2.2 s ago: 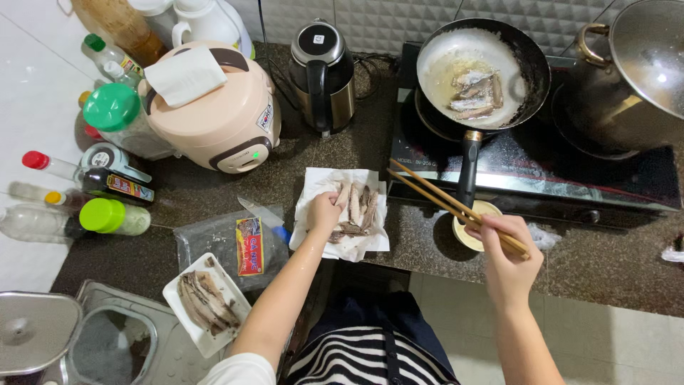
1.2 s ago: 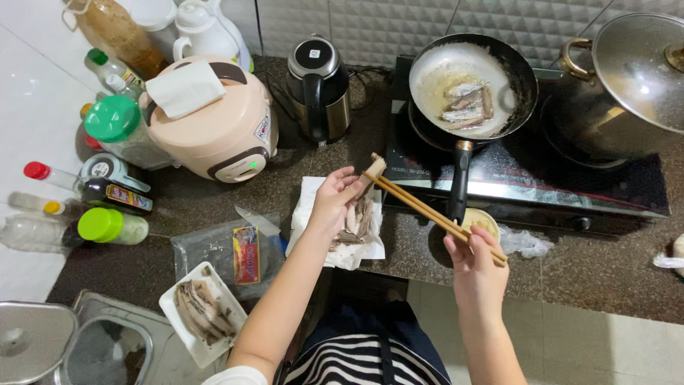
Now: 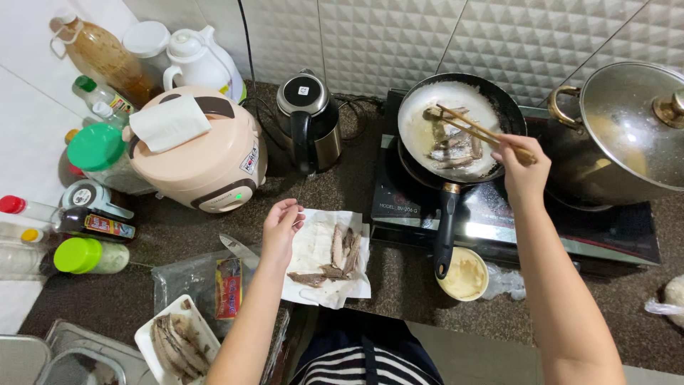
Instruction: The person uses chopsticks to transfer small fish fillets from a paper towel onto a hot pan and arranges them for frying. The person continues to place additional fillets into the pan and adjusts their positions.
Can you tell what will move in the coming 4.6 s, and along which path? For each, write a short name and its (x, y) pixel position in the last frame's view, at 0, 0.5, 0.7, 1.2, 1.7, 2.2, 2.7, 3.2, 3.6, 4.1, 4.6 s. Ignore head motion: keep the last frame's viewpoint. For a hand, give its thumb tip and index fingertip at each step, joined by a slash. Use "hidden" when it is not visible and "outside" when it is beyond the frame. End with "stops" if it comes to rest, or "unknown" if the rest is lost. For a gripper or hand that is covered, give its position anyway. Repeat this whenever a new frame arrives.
pair of wooden chopsticks: (481, 132) (509, 137) (505, 134) (503, 137) (493, 156) (439, 242) (434, 263) (436, 266) (405, 266) (431, 255) (510, 151)
small fish fillet: (338, 246) (338, 246) (338, 246) (338, 246) (338, 246) (338, 246) (336, 237) (335, 242) (331, 227) (362, 213) (448, 107)
left hand: (295, 208)/(295, 202) (293, 213)/(293, 206) (288, 215)/(288, 209) (280, 222)/(282, 216) (305, 236)/(307, 229) (339, 249)/(329, 242) (345, 248)/(326, 232) (329, 244)/(327, 235) (319, 238)/(328, 223) (341, 215)/(342, 193) (315, 210)/(317, 198)
right hand: (504, 143)/(502, 137) (534, 141)/(531, 137) (527, 139)/(526, 136) (524, 140)/(522, 139) (518, 167)/(517, 164) (461, 262)/(457, 259) (455, 286)/(454, 282) (467, 291)/(463, 286) (447, 288)/(444, 279) (472, 279)/(471, 271) (541, 168)/(541, 164)

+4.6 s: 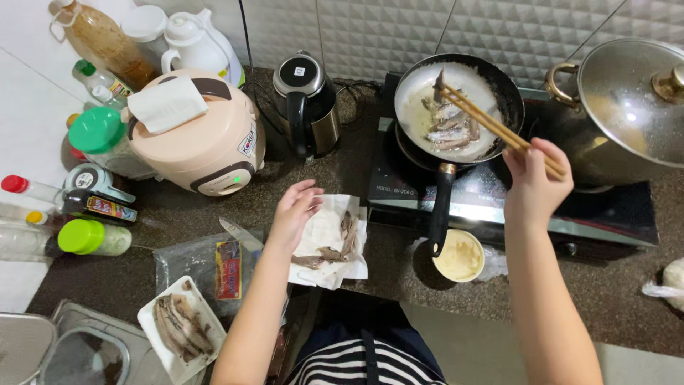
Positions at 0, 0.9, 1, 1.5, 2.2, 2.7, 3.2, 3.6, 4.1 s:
pair of wooden chopsticks: (502, 130) (492, 97) (492, 94) (492, 99) (466, 188) (448, 230) (392, 249) (414, 241) (500, 184)
small fish fillet: (345, 225) (345, 225) (345, 225) (345, 225) (343, 218) (331, 220) (320, 216) (340, 200) (458, 136)
left hand: (310, 194)/(312, 183) (297, 200)/(299, 193) (297, 201)/(299, 195) (291, 207)/(295, 201) (347, 221)/(341, 217) (336, 224)/(335, 216) (328, 215)/(331, 207) (348, 203)/(350, 194) (363, 167)/(365, 150)
right hand: (533, 147)/(533, 143) (509, 102)/(510, 95) (512, 97)/(512, 91) (513, 95)/(510, 94) (501, 205)/(498, 200) (481, 251)/(476, 244) (418, 265)/(412, 258) (440, 259)/(436, 253) (515, 204)/(519, 199)

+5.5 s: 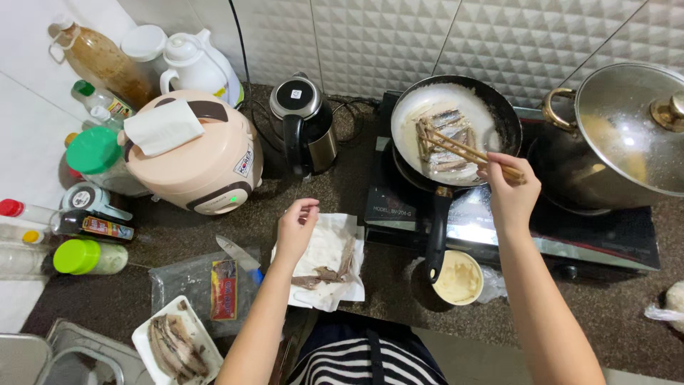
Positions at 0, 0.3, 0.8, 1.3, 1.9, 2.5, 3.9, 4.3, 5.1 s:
pair of wooden chopsticks: (472, 153) (472, 178) (460, 221) (458, 229) (413, 249) (466, 216) (472, 160) (473, 171) (461, 213)
small fish fillet: (346, 259) (346, 259) (347, 247) (341, 247) (328, 218) (388, 162) (411, 140) stops
left hand: (316, 211)/(316, 204) (341, 240)/(343, 234) (351, 248)/(348, 242) (347, 248)/(344, 241) (324, 215)/(330, 203) (376, 167)/(382, 141) (312, 211)/(312, 201) (328, 256)/(332, 250) (329, 278)/(332, 268)
right hand: (494, 159)/(492, 156) (497, 190)/(495, 186) (489, 241)/(485, 236) (488, 249)/(484, 244) (449, 258)/(443, 251) (502, 238)/(499, 234) (497, 158)/(492, 157) (501, 181)/(497, 178) (494, 230)/(491, 224)

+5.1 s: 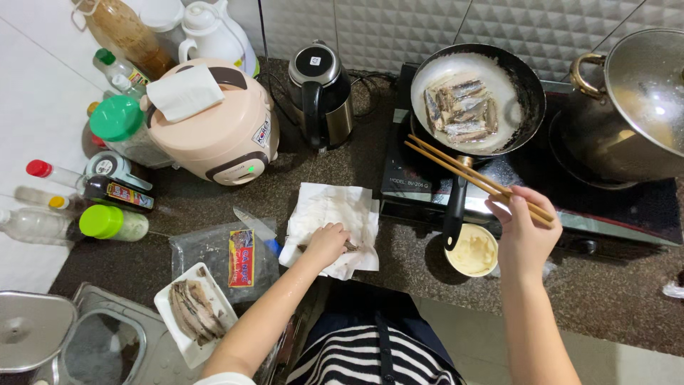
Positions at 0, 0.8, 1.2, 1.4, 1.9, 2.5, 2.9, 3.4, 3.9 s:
pair of wooden chopsticks: (481, 180) (485, 190) (490, 194) (478, 203) (453, 223) (509, 199) (570, 139) (572, 139) (564, 141)
small fish fillet: (348, 244) (352, 242) (340, 221) (347, 198) (384, 175) (448, 144) (511, 89) (515, 107) (509, 108)
left hand: (343, 251)/(346, 242) (346, 243)/(349, 236) (339, 212)/(345, 210) (340, 199)/(346, 195) (374, 185)/(376, 171) (405, 149)/(408, 137) (368, 147)/(372, 142) (352, 157)/(355, 154) (348, 162)/(352, 159)
right hand: (516, 196)/(512, 190) (525, 208)/(522, 201) (528, 212)/(526, 206) (514, 222)/(513, 215) (495, 243)/(495, 235) (541, 227)/(541, 225) (604, 155)/(603, 153) (586, 149)/(589, 138) (583, 148)/(581, 145)

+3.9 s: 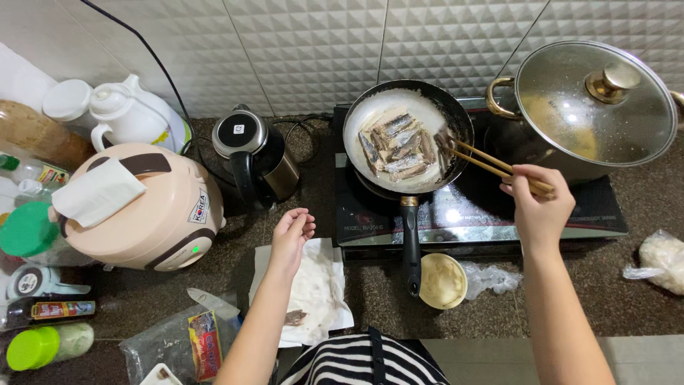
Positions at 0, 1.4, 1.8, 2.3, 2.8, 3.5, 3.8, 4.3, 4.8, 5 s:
pair of wooden chopsticks: (501, 169) (414, 194) (404, 199) (419, 201) (421, 222) (415, 257) (429, 251) (530, 195) (468, 165) (466, 161)
small fish fillet: (445, 142) (426, 121) stops
small fish fillet: (294, 318) (294, 318) (290, 316) (291, 315) (292, 266) (336, 236) (356, 215) (461, 142) (444, 123) (445, 119)
left hand: (303, 216)/(307, 212) (292, 280)/(293, 273) (295, 320)/(288, 309) (293, 313)/(290, 308) (286, 269)/(292, 257) (322, 240)/(326, 229) (336, 226)/(340, 215) (335, 213)/(341, 207) (301, 201)/(308, 198) (300, 204)/(307, 202)
right hand: (519, 173)/(516, 170) (445, 202)/(440, 200) (435, 205)/(431, 203) (454, 210)/(451, 205) (460, 236)/(456, 230) (458, 270)/(454, 263) (470, 268)/(469, 265) (566, 218)/(565, 212) (472, 182)/(474, 172) (471, 175)/(474, 167)

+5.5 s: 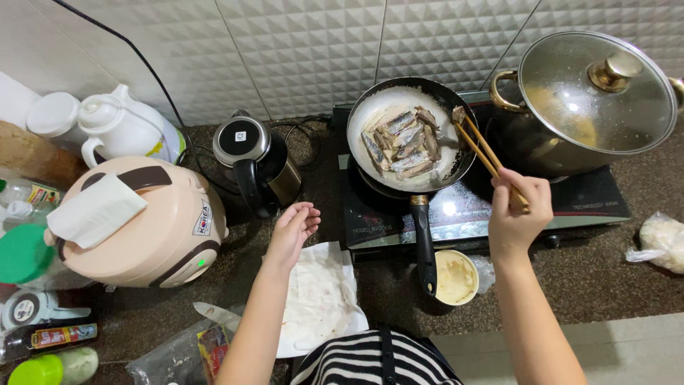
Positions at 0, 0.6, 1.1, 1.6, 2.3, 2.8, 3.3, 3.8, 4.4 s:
pair of wooden chopsticks: (493, 163) (474, 156) (432, 154) (444, 172) (440, 150) (423, 144) (449, 144) (485, 158) (457, 164)
small fish fillet: (458, 118) (440, 112) (370, 126) (371, 154) (373, 160) stops
right hand: (504, 178)/(503, 170) (485, 172)/(485, 165) (458, 163)/(452, 158) (475, 177)/(470, 171) (460, 147)/(457, 144) (443, 139)/(439, 138) (483, 149)/(483, 145) (522, 172)/(523, 167) (477, 172)/(476, 168)

